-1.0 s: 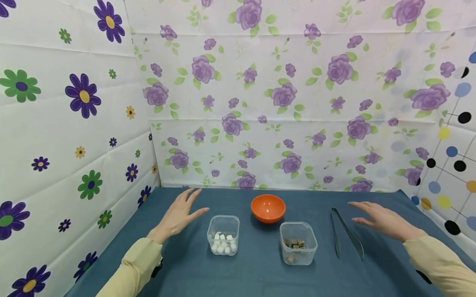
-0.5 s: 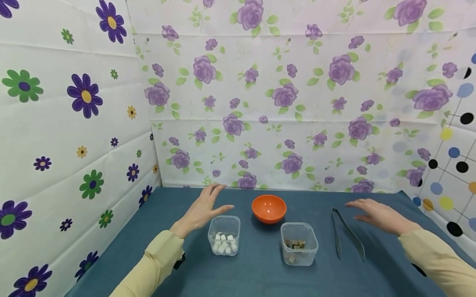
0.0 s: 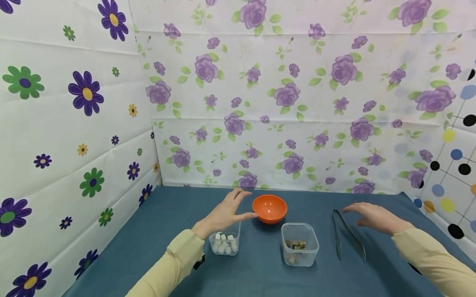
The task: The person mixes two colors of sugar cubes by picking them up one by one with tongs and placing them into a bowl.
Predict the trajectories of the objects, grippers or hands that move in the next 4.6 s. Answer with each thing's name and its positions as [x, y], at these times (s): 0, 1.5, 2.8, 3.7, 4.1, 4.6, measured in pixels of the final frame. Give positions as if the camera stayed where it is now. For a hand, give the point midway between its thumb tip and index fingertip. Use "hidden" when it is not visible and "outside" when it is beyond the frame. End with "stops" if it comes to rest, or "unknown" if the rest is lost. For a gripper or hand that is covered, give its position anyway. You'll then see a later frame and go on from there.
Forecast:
metal tongs: [346, 233] [347, 234] [353, 236] [344, 221] stops
left hand: [250, 203] [290, 232] stops
right hand: [343, 218] [337, 225] [350, 235] [341, 228] [341, 225] [339, 221]

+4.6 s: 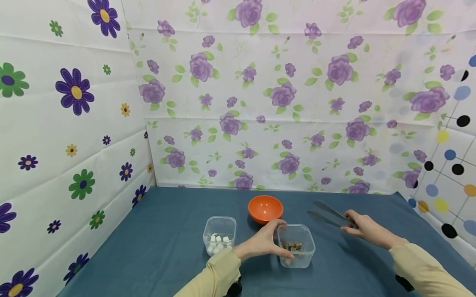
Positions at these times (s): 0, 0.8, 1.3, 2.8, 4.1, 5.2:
metal tongs: [338, 219] [332, 216] [324, 218] [316, 227] [319, 226] [314, 201]
right hand: [335, 221] [326, 218] [321, 219] [315, 231] [318, 232] [316, 207]

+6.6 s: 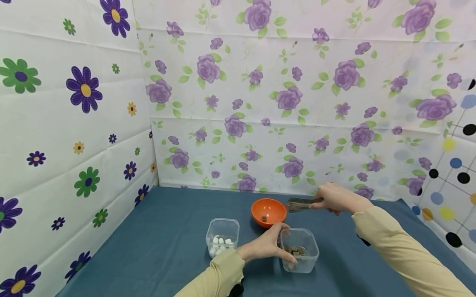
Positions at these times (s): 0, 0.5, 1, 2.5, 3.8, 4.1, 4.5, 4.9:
metal tongs: [313, 203] [326, 211] [322, 228] [314, 238] stops
right hand: [310, 209] [323, 216] [319, 235] [314, 242] stops

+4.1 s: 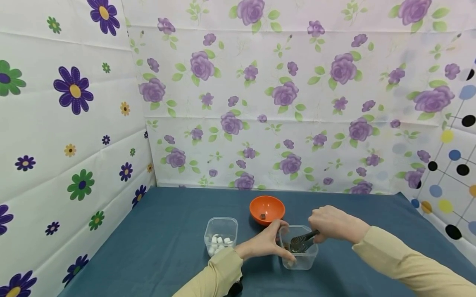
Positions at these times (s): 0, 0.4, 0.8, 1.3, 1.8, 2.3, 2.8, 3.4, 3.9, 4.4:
metal tongs: [313, 234] [314, 235] [313, 235] [313, 234] [319, 227] [324, 223] [330, 213] [323, 201] [306, 199] [300, 204]
brown sugar cube: hidden hidden hidden hidden [293, 239] [295, 231] [300, 215] [294, 203] [280, 205] [276, 211]
right hand: [313, 237] [315, 237] [313, 237] [315, 236] [314, 233] [324, 228] [329, 215] [322, 207] [306, 205] [297, 208]

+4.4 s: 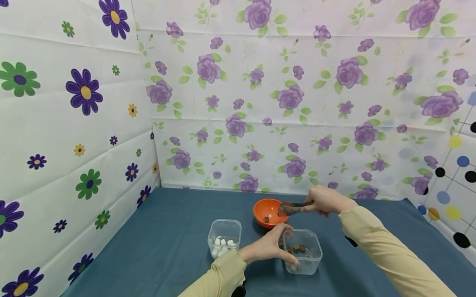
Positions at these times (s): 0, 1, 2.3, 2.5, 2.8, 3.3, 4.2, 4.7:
metal tongs: [304, 207] [318, 208] [323, 232] [320, 232] [317, 236] [316, 237] [325, 234] [331, 228]
brown sugar cube: [280, 214] [265, 218] stops
right hand: [301, 211] [313, 213] [322, 237] [319, 236] [317, 238] [316, 239] [325, 238] [332, 233]

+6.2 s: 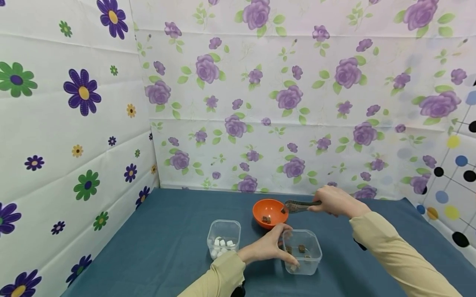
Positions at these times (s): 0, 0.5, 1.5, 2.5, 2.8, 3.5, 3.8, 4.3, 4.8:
metal tongs: [310, 205] [311, 205] [331, 219] [318, 237] [315, 238] [310, 241] [312, 239] stops
brown sugar cube: [283, 211] [271, 221] stops
right hand: [308, 210] [310, 210] [327, 224] [319, 233] stops

